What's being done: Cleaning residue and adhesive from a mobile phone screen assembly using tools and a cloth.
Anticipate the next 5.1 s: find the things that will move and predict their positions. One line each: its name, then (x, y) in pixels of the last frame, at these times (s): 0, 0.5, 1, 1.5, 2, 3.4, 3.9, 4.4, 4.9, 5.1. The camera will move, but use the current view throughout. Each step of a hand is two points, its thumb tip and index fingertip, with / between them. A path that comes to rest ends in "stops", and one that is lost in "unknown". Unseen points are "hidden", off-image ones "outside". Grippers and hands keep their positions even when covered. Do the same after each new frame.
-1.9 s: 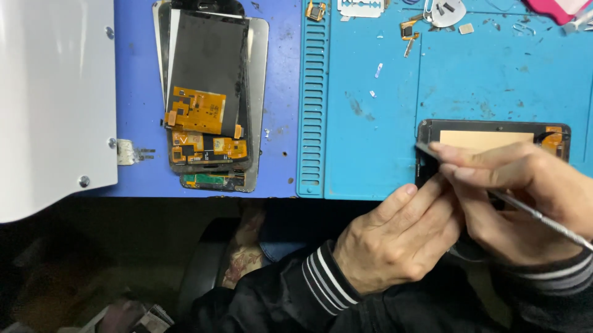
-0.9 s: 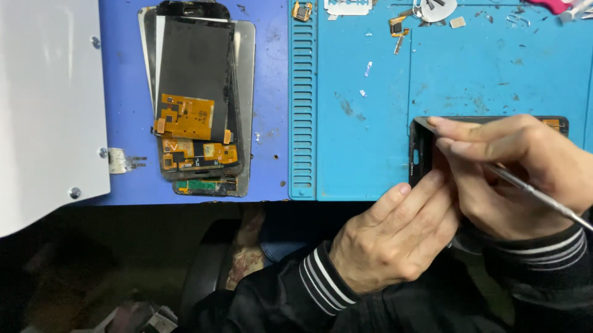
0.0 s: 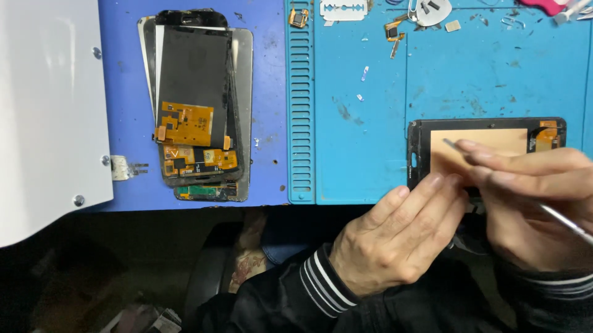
phone screen assembly with copper backing: (486, 155) (500, 160) (493, 159) (534, 156) (572, 124) (443, 118) (414, 130) (414, 126) (413, 148) (410, 142)
thin metal scraping tool: (533, 201) outside outside outside outside outside outside stops
short green and white toothbrush: hidden hidden outside outside outside outside outside (500, 194) outside (522, 161)
left hand: (439, 234)/(468, 198) (468, 196)/(463, 142) (476, 196)/(464, 114) (569, 110)/(514, 118) outside/(591, 102) (476, 126)/(441, 34) (410, 84)/(425, 33) (369, 97)/(431, 24) (401, 106)/(438, 34) (395, 102)/(436, 32)
right hand: (477, 177)/(472, 169) outside/(592, 168) outside outside outside outside outside (517, 192)/(520, 186) outside/(585, 117) (525, 156)/(517, 158)

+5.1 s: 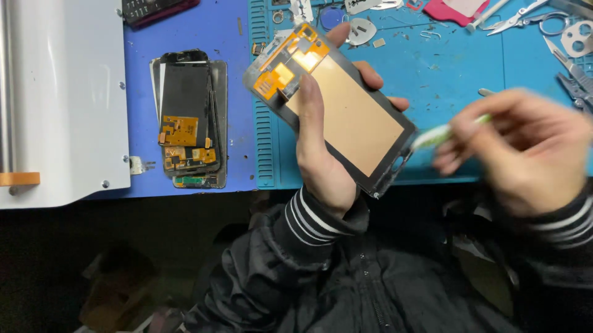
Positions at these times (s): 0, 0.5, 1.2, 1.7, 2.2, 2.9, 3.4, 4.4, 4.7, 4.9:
phone screen assembly with copper backing: (333, 110) (338, 108) (339, 109) (341, 113) (341, 115) (343, 115) (339, 117) (361, 134) (364, 147) (365, 124)
short green and white toothbrush: (449, 132) (450, 130) (412, 144) (440, 115) (460, 89) (471, 82) stops
left hand: (305, 77)/(348, 32) (308, 75)/(349, 32) (320, 85)/(357, 40) (326, 91)/(364, 48) (324, 83)/(356, 49) (348, 95)/(371, 50) (341, 95)/(366, 51) (349, 106)/(390, 60) (364, 122)/(395, 72) (357, 100)/(371, 84)
right hand: (455, 129)/(453, 133) (456, 127)/(455, 130) (435, 136)/(436, 135) (447, 123)/(442, 128) (470, 91)/(479, 85) (417, 146)/(412, 132) (416, 145)/(428, 120) (463, 75)/(465, 39) (517, 37)/(508, 8) (476, 126)/(463, 116)

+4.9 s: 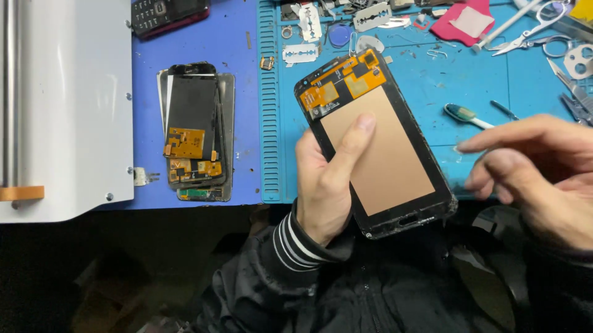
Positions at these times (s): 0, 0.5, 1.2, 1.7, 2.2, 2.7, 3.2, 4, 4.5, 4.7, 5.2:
phone screen assembly with copper backing: (375, 145) (379, 141) (406, 118) (395, 112) stops
frayed grey cloth: hidden hidden outside outside (355, 168) (317, 182) (314, 176) (237, 233) (156, 185) (160, 168) (156, 185)
clear plastic spray bottle: hidden hidden outside outside outside outside outside outside outside (297, 238) (294, 228)
left hand: (367, 120)/(380, 104) (378, 117)/(391, 105) (383, 169)/(348, 88) (406, 239)/(419, 132) (270, 177)/(284, 167) (283, 180)/(276, 157) (329, 250)/(341, 203) (234, 189)/(235, 187) (94, 186)/(136, 174) (97, 178)/(150, 122) (95, 195)/(149, 130)
right hand: (481, 148)/(468, 137) (456, 175)/(445, 166) outside outside (414, 103)/(418, 80) (368, 104)/(352, 101) (365, 126)/(353, 108) outside outside (247, 232)/(246, 197) (248, 227)/(246, 193)

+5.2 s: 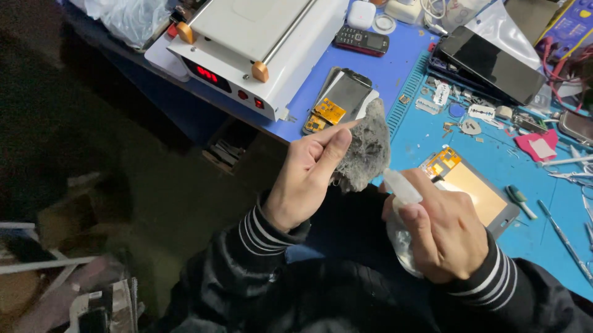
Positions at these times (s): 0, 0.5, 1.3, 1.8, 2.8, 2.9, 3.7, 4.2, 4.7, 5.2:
phone screen assembly with copper backing: (469, 192) (469, 192) (469, 192) (469, 192) (469, 192) (469, 192) (469, 192) (469, 192) (469, 192) (495, 216)
frayed grey cloth: (363, 150) (379, 178) (461, 220) (510, 252) (551, 299) (552, 296) (524, 261) (545, 304) outside outside
clear plastic spray bottle: (408, 229) (489, 35) hidden hidden hidden hidden hidden hidden hidden hidden
left hand: (348, 134)/(369, 118) (360, 151)/(378, 158) (479, 175)/(489, 191) (530, 224)/(528, 225) (567, 302)/(560, 249) (557, 278)/(549, 240) (536, 224)/(528, 222) (523, 239)/(519, 225) (502, 233)/(519, 191) (480, 247)/(534, 190)
right hand: (412, 204)/(385, 189) outside (474, 193)/(516, 159) (552, 272)/(541, 251) outside/(567, 309) (559, 323)/(572, 299) (551, 283)/(566, 255) outside/(565, 306) outside (584, 294)/(592, 271)

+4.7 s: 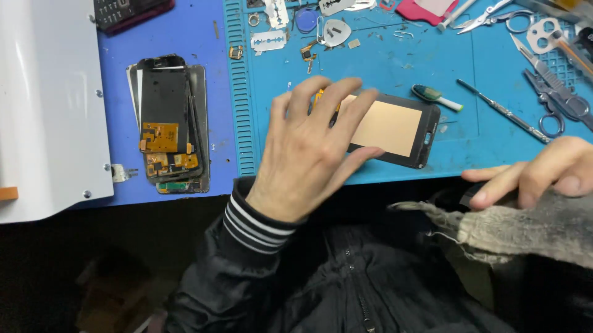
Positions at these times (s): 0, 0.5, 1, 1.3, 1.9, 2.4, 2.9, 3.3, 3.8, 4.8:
phone screen assembly with copper backing: (372, 126) (377, 125) (389, 126) (327, 103) (323, 98) (321, 100) (321, 100) (333, 101) (341, 108) (360, 144)
frayed grey cloth: (519, 231) (514, 171) (488, 147) (424, 166) (422, 170) (418, 173) (415, 173) (412, 175) (406, 152) (420, 126)
left hand: (382, 149)/(368, 95) (380, 165)/(390, 77) (380, 162)/(322, 80) (359, 108)/(351, 73) (356, 94)/(339, 70) (362, 105)/(341, 84) (362, 103)/(341, 83) (364, 101)/(352, 85) (367, 112)/(360, 98) (387, 145)/(381, 118)
right hand: (544, 191)/(518, 210) (498, 158)/(502, 122) (496, 116)/(481, 107) (417, 137)/(425, 129) (429, 141)/(424, 140) (426, 150)/(416, 138) (419, 150)/(418, 145) (421, 156)/(410, 151) (415, 131)/(404, 125) (428, 106)/(421, 96)

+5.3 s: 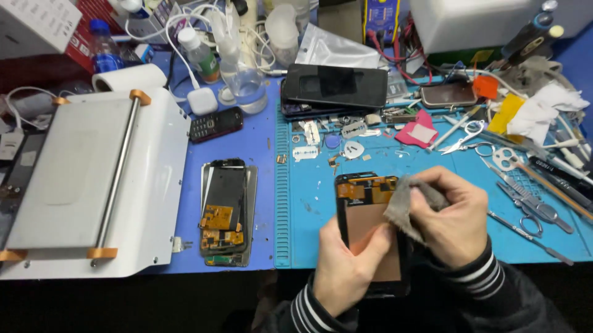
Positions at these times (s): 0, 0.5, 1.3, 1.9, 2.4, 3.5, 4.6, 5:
phone screen assembly with copper backing: (372, 233) (373, 240) (372, 241) (372, 234) (325, 203) (348, 220) (340, 217) (316, 203)
frayed grey cloth: (408, 203) (412, 202) (411, 211) (408, 200) (411, 257) (399, 242) (390, 243) (381, 268)
left hand: (383, 222)/(382, 215) (385, 225)/(388, 206) (380, 228)/(381, 215) (384, 224)/(386, 210) (333, 193)/(333, 179) (375, 230)/(375, 221) (362, 220)/(362, 207) (342, 206)/(346, 204)
right hand: (408, 200)/(403, 197) (411, 198)/(405, 192) (408, 208)/(400, 203) (414, 193)/(406, 188) (420, 233)/(415, 230) (404, 218)/(405, 221) (402, 226)/(398, 227) (394, 243)/(393, 243)

